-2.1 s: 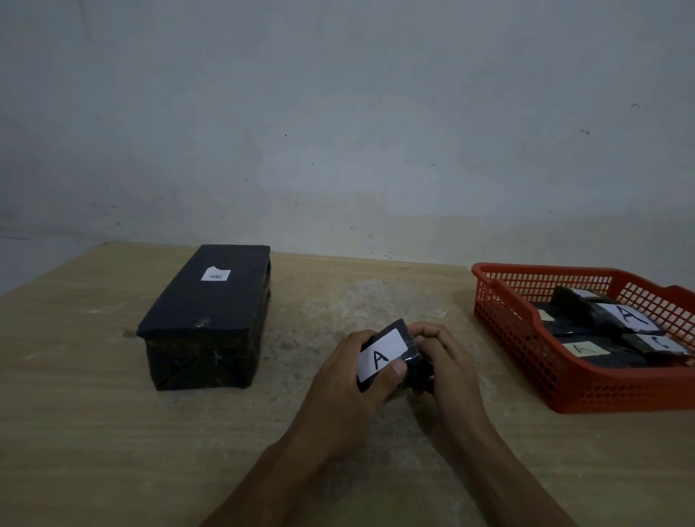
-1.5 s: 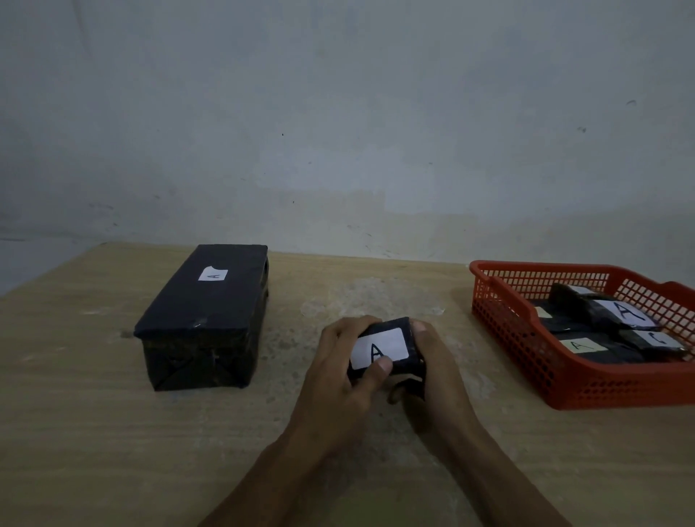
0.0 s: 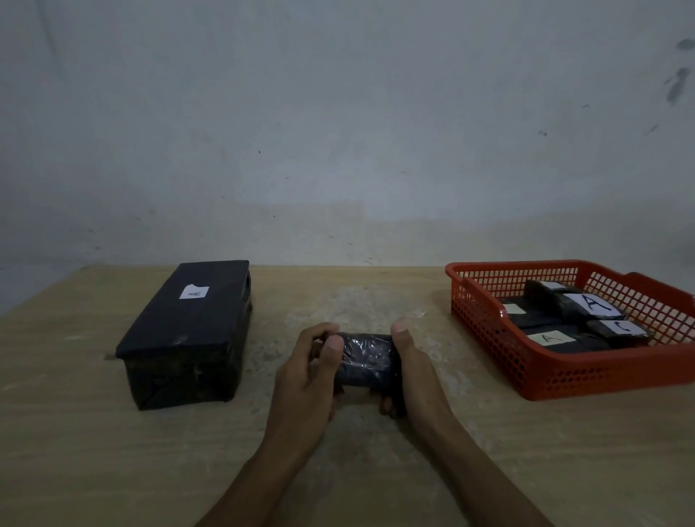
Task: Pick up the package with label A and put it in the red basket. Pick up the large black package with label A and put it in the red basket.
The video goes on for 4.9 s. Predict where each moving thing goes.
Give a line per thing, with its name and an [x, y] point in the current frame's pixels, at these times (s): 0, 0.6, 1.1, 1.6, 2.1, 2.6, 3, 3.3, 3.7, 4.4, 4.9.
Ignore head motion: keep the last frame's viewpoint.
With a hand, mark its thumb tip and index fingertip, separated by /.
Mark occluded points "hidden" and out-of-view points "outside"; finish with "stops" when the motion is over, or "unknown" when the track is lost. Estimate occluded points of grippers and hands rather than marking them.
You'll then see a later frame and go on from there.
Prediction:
small black package labeled A: [366, 360] [369, 359] [408, 372] [576, 306] [646, 296] [652, 337] hidden hidden hidden [644, 336] [644, 336]
left hand: [337, 337]/[346, 331] [351, 364]/[358, 330] [377, 366]/[380, 334] [518, 366]/[479, 306] [560, 350]/[543, 320] [563, 352]/[554, 339] [564, 353]/[560, 340] [563, 352]/[555, 339] [564, 353]/[556, 340] [525, 356]/[502, 309] [320, 339]/[307, 290]
right hand: [398, 322]/[361, 363] [387, 342]/[372, 338] [417, 391]/[430, 333] [569, 325]/[594, 279] [663, 322]/[650, 275] [656, 323]/[630, 318] [605, 331]/[626, 337] [614, 329]/[621, 338] [602, 331]/[625, 330] [524, 324]/[523, 321] [333, 317]/[338, 319]

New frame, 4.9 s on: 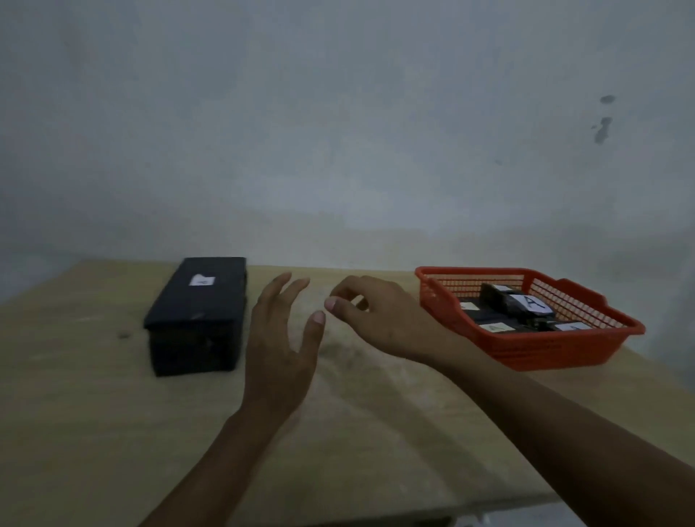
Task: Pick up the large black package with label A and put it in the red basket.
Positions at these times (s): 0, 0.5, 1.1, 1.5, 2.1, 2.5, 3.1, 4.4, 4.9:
large black package labeled A: [199, 314] [199, 314] [270, 285] [322, 273] [332, 283] [345, 299] [333, 312] [340, 330] [335, 321]
left hand: [317, 310]/[306, 275] [154, 303]/[129, 297] [222, 305]/[209, 286] [306, 298]/[281, 288] [287, 293]/[275, 283] [280, 291]/[272, 282] [286, 296]/[266, 280] [323, 317]/[266, 281] [283, 296]/[269, 308]
right hand: [326, 295]/[328, 300] [234, 290]/[251, 293] [276, 325]/[278, 301] [329, 321]/[347, 290] [379, 292]/[412, 282] [382, 302]/[411, 290] [400, 295]/[400, 309] [358, 304]/[399, 291] [378, 300]/[398, 297]

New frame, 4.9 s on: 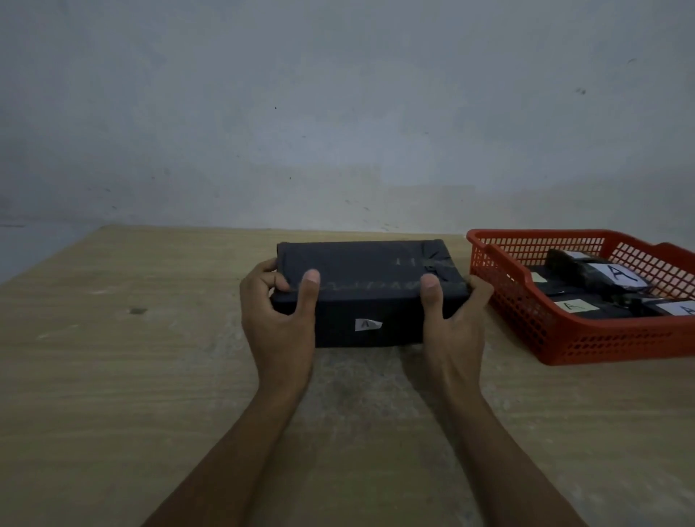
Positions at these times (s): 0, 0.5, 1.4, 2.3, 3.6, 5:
large black package labeled A: [369, 293] [372, 283] [368, 286] [376, 284] [364, 289] [380, 284]
left hand: [307, 272]/[290, 285] [318, 272]/[283, 251] [357, 293]/[271, 246] [306, 272]/[288, 257] [284, 269]/[276, 247] [299, 276]/[285, 251]
right hand: [430, 276]/[453, 270] [441, 287]/[460, 282] [407, 279]/[455, 260] [452, 276]/[463, 268] [431, 288]/[440, 253] [432, 282]/[482, 256]

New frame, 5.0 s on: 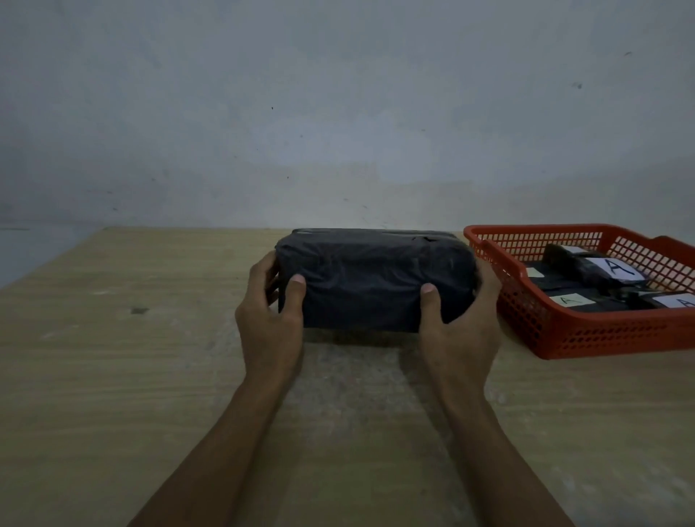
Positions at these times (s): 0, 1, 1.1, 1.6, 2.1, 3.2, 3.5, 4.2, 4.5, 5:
large black package labeled A: [375, 280] [365, 289] [364, 291] [364, 291] [366, 281] [356, 285] [359, 283] [370, 280] [379, 277] [367, 284]
left hand: [295, 273]/[281, 249] [294, 285]/[287, 277] [292, 287]/[287, 276] [293, 287]/[293, 277] [334, 285]/[314, 261] [338, 282]/[321, 253] [337, 282]/[319, 251] [341, 285]/[330, 250] [339, 291]/[339, 260] [309, 277]/[286, 268]
right hand: [426, 278]/[475, 252] [436, 277]/[470, 259] [432, 280]/[457, 261] [449, 267]/[431, 270] [434, 273]/[461, 260] [384, 293]/[418, 247] [387, 291]/[417, 255] [367, 299]/[410, 260] [352, 305]/[439, 245] [394, 290]/[459, 247]

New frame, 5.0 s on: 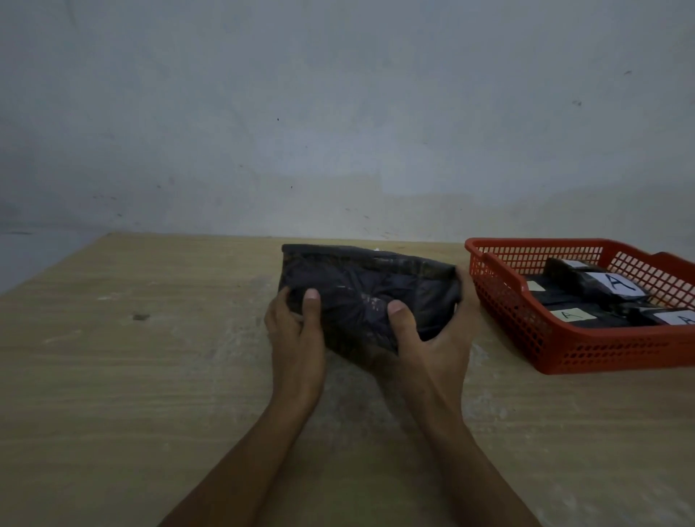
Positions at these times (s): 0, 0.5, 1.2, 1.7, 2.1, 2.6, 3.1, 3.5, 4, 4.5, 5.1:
large black package labeled A: [369, 296] [357, 295] [336, 276] [367, 273] [375, 280] [380, 291] [382, 296] [374, 296] [363, 304] [378, 303] [389, 308]
left hand: [312, 287]/[289, 278] [279, 283]/[282, 282] [299, 277]/[245, 264] [338, 292]/[320, 256] [353, 304]/[323, 262] [341, 296]/[320, 263] [345, 296]/[340, 274] [325, 278]/[336, 278] [314, 288]/[321, 289] [324, 297]/[328, 290] [332, 283]/[332, 287]
right hand: [396, 302]/[461, 260] [429, 296]/[447, 269] [411, 291]/[442, 264] [412, 301]/[432, 261] [382, 303]/[435, 262] [386, 304]/[439, 265] [388, 302]/[437, 266] [379, 307]/[419, 269] [382, 304]/[397, 279] [423, 286]/[437, 275] [423, 287]/[452, 289]

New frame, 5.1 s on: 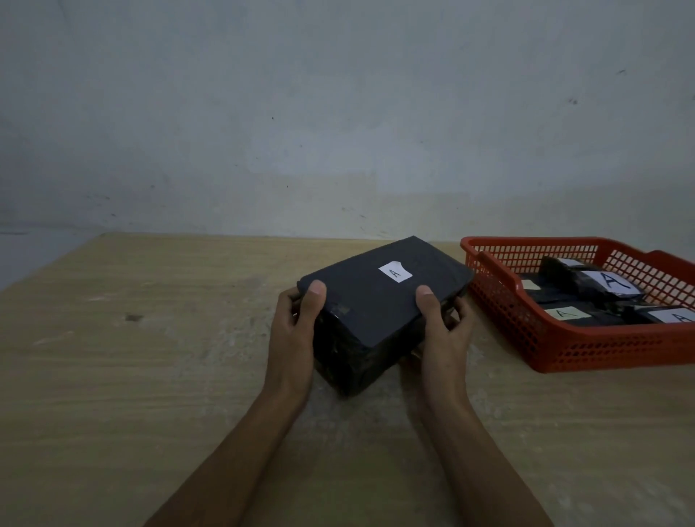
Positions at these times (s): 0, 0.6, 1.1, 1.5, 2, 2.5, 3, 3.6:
large black package labeled A: [383, 308] [404, 291] [384, 290] [375, 292] [380, 296] [384, 318] [411, 327] [424, 310]
left hand: [325, 282]/[326, 286] [375, 316]/[338, 271] [315, 300]/[302, 268] [294, 285]/[289, 273] [317, 299]/[293, 272] [307, 319]/[295, 291] [356, 328]/[325, 303] [372, 324]/[345, 290]
right hand: [417, 286]/[447, 288] [442, 285]/[492, 284] [448, 285]/[499, 283] [435, 291]/[458, 283] [445, 306]/[464, 292] [456, 335]/[473, 315] [467, 336]/[499, 314] [473, 332]/[506, 303]

